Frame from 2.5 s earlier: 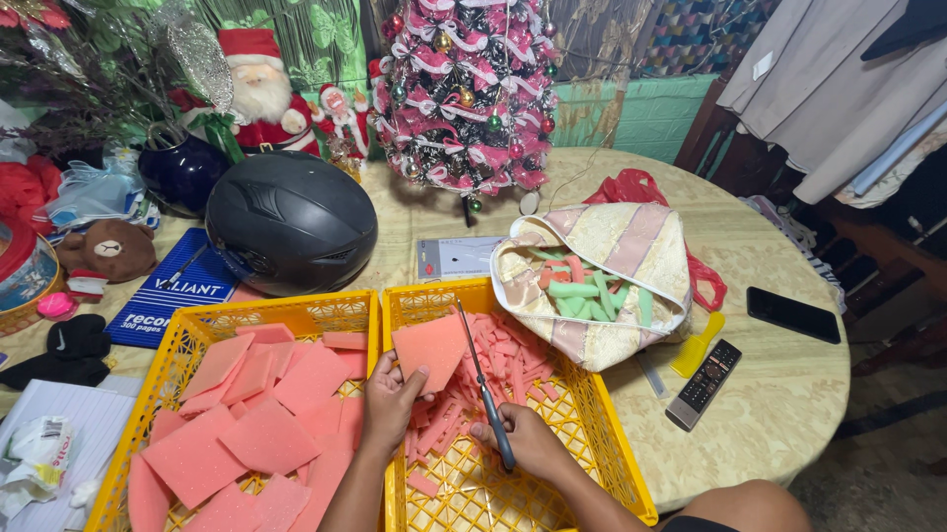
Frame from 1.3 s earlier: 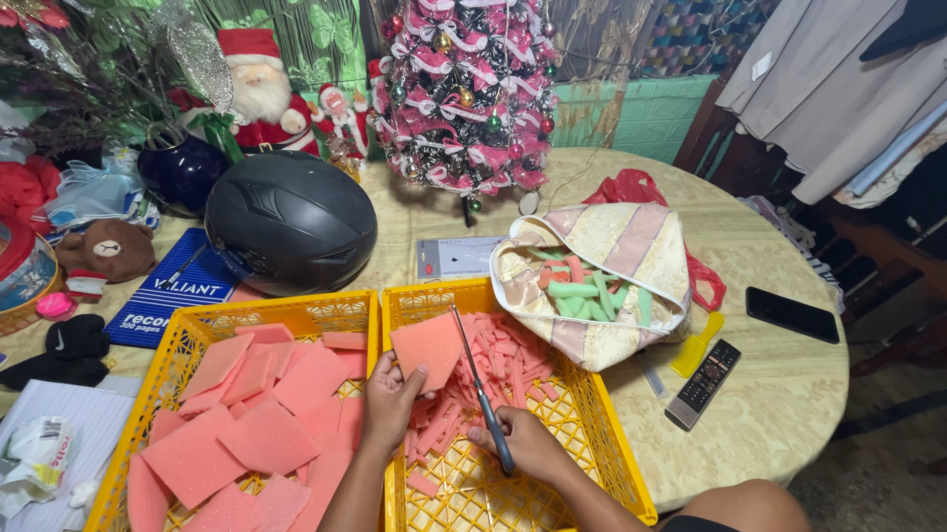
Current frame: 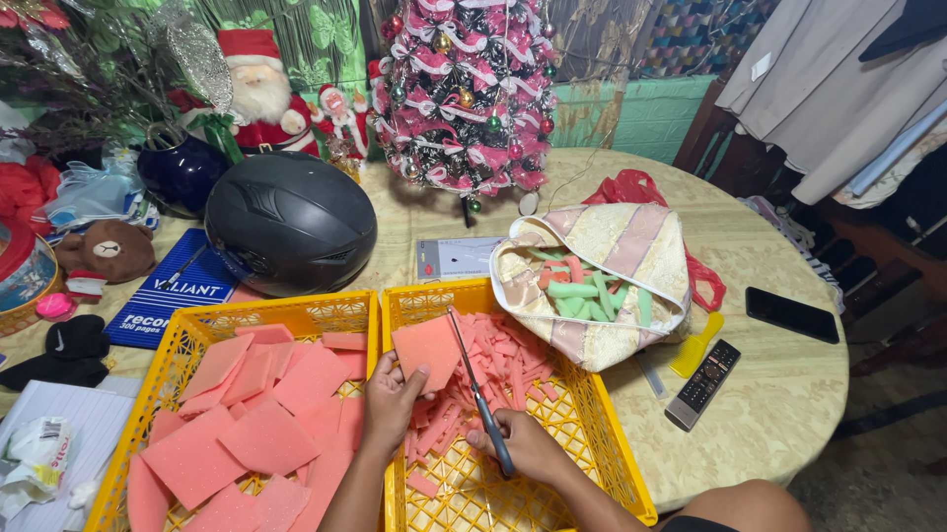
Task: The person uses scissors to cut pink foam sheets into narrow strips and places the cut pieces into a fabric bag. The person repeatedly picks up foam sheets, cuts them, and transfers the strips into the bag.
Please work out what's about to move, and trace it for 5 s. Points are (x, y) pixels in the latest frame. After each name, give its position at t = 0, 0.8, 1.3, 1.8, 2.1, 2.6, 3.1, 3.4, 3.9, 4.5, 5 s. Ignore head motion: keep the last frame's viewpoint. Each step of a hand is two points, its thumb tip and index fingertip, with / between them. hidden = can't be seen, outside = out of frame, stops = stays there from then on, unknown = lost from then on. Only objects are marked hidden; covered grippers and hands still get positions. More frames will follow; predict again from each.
pink foam sheet: (428, 352) (428, 352) (427, 350) (421, 346) (427, 352) (426, 350) (417, 345) (424, 352) (422, 350) (424, 350) (407, 346)
left hand: (425, 366)/(417, 348) (425, 366)/(418, 348) (424, 365)/(417, 349) (420, 361)/(412, 348) (427, 365)/(420, 348) (425, 364)/(419, 349) (418, 361)/(410, 349) (425, 364)/(418, 348) (425, 364)/(418, 349) (425, 364)/(418, 348) (414, 360)/(398, 339)

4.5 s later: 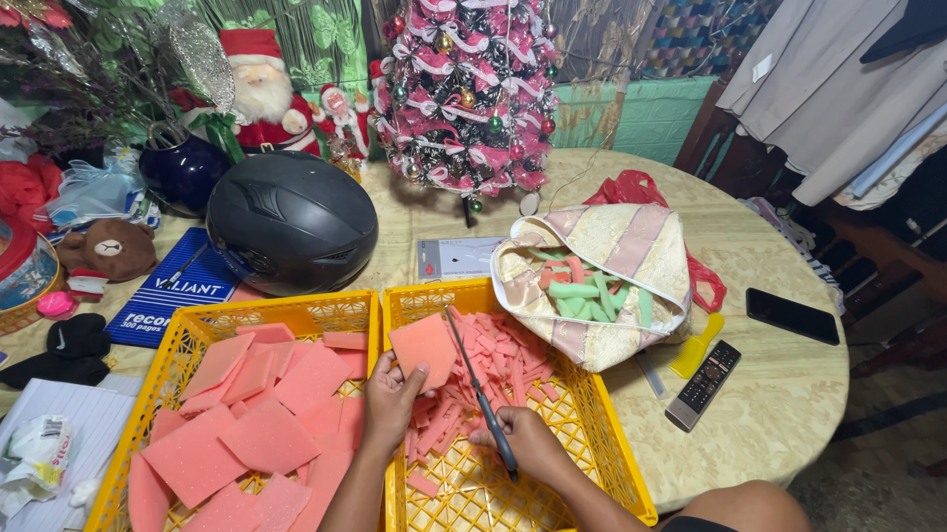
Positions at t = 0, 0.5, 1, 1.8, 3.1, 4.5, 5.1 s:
left hand: (424, 364)/(417, 348) (414, 361)/(398, 339) (424, 364)/(408, 348) stops
right hand: (472, 437)/(480, 437) (470, 433)/(483, 439) (464, 448)/(483, 447) (464, 449)/(486, 452) (464, 451)/(494, 453) stops

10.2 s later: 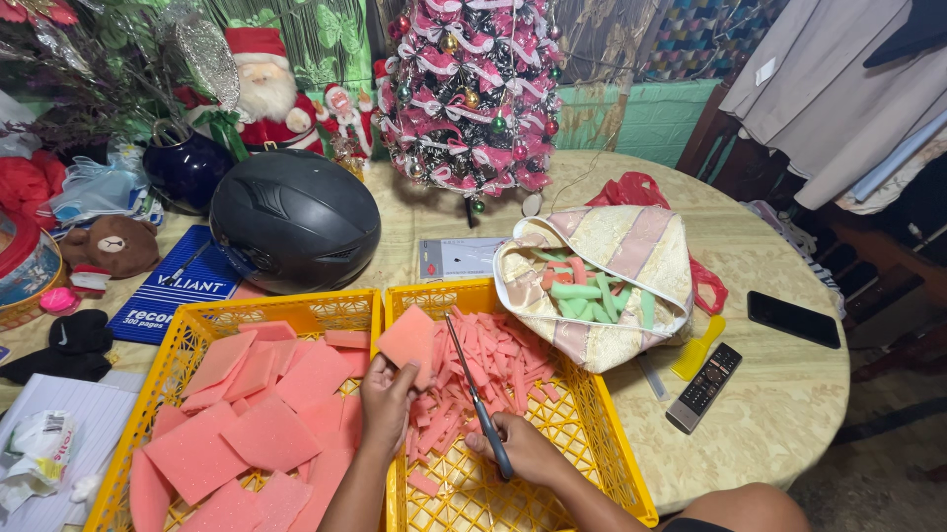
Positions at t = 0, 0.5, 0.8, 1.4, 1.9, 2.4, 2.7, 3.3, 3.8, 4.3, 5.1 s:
pink foam sheet: (410, 344) (431, 353) (431, 352) (430, 352) stops
left hand: (412, 364)/(409, 348) (428, 367)/(432, 354) stops

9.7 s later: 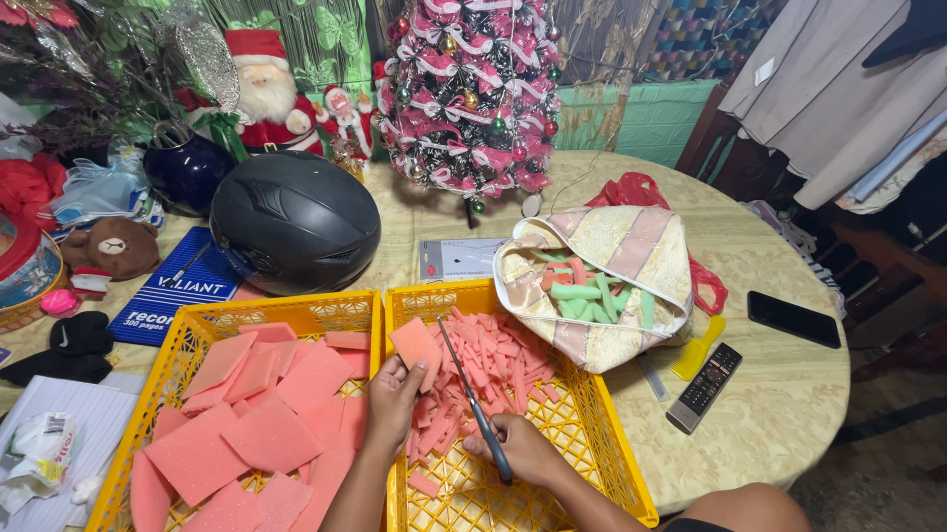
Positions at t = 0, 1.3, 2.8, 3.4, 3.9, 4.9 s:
left hand: (422, 363)/(424, 350) (426, 365)/(428, 354) (406, 359)/(395, 346) stops

